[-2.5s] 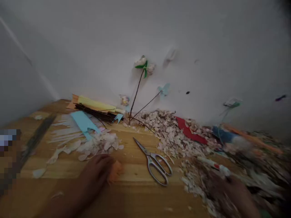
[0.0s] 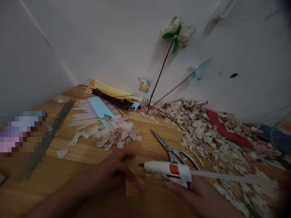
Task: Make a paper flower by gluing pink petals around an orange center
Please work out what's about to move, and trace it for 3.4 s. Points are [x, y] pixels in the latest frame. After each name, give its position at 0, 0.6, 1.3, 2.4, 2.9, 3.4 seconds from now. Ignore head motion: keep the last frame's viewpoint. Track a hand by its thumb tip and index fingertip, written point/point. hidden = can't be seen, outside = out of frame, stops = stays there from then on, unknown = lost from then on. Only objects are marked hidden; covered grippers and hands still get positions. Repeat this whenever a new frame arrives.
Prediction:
orange fringed paper strip: [134, 185] [136, 170] [138, 165] [101, 120] [123, 132] [132, 159]
white hot glue gun: [171, 170] [195, 159] [196, 157] hidden hidden hidden
left hand: [127, 174]/[134, 181] [136, 168]/[139, 172] [134, 162]/[141, 164] [75, 126]/[95, 117] [105, 150]/[117, 142] [128, 163]/[134, 164]
right hand: [166, 180]/[160, 172] [177, 162]/[181, 177] [177, 159]/[180, 175] unknown

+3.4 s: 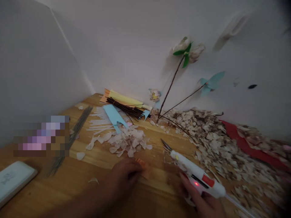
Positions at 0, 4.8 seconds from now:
left hand: [140, 172]/[146, 173] [141, 179]/[140, 177]

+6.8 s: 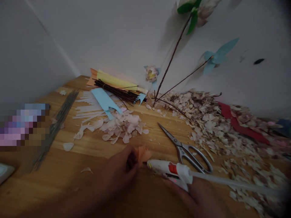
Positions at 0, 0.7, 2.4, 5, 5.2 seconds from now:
white hot glue gun: [172, 170] [171, 172] hidden hidden [195, 157]
left hand: [137, 163]/[136, 162] [138, 163]/[137, 163] [138, 164]/[137, 162] [136, 168]/[152, 154] [140, 176]/[155, 157]

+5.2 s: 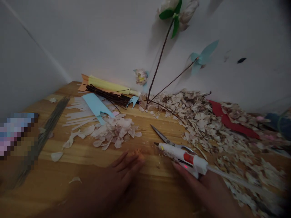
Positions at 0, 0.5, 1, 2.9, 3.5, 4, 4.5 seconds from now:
white hot glue gun: [186, 158] [180, 159] [179, 157] [162, 180] [168, 170] [169, 169] [170, 167]
left hand: [132, 182]/[146, 161] [136, 191]/[149, 162] [138, 198]/[149, 162] [121, 170]/[132, 164] [122, 171]/[132, 165] [122, 170]/[133, 168] [124, 172]/[133, 167]
right hand: [177, 164]/[174, 158] [174, 164]/[169, 158] [172, 161]/[171, 158] [157, 192]/[156, 182] [163, 176]/[164, 175] unknown

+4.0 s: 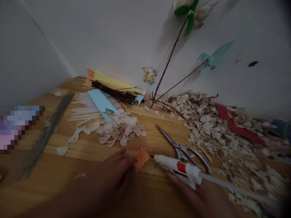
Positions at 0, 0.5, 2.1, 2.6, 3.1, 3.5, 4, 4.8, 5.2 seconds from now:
white hot glue gun: [176, 169] [177, 168] hidden hidden [200, 165] [239, 158] [225, 151] [208, 141] [208, 141]
left hand: [129, 168]/[139, 166] [130, 170]/[140, 165] [125, 170]/[137, 167] [128, 170]/[137, 168] [128, 169]/[137, 167] [126, 168]/[138, 164] [124, 167]/[137, 164] [132, 162]/[139, 163] [131, 160]/[138, 158]

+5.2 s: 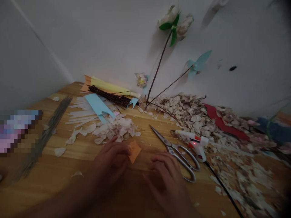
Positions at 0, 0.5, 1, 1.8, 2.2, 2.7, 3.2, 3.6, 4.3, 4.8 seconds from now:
orange fringed paper strip: [134, 151] [133, 164] [132, 165] [132, 163] [132, 162] [130, 159] [130, 164] stops
left hand: [124, 157]/[130, 155] [122, 172]/[134, 161] [122, 175]/[133, 165] [122, 176]/[135, 163] [133, 174]/[139, 172] [127, 164]/[131, 168] [120, 154]/[119, 155] [123, 158]/[126, 157] [115, 156]/[117, 149] [121, 158]/[122, 155]
right hand: [149, 172]/[149, 169] [142, 175]/[137, 173] [141, 174]/[135, 174] [148, 164]/[150, 175] [145, 172]/[139, 177] [141, 179]/[135, 172] [146, 170]/[141, 173] [144, 175]/[141, 178] [144, 174]/[140, 178] [143, 175]/[139, 176]

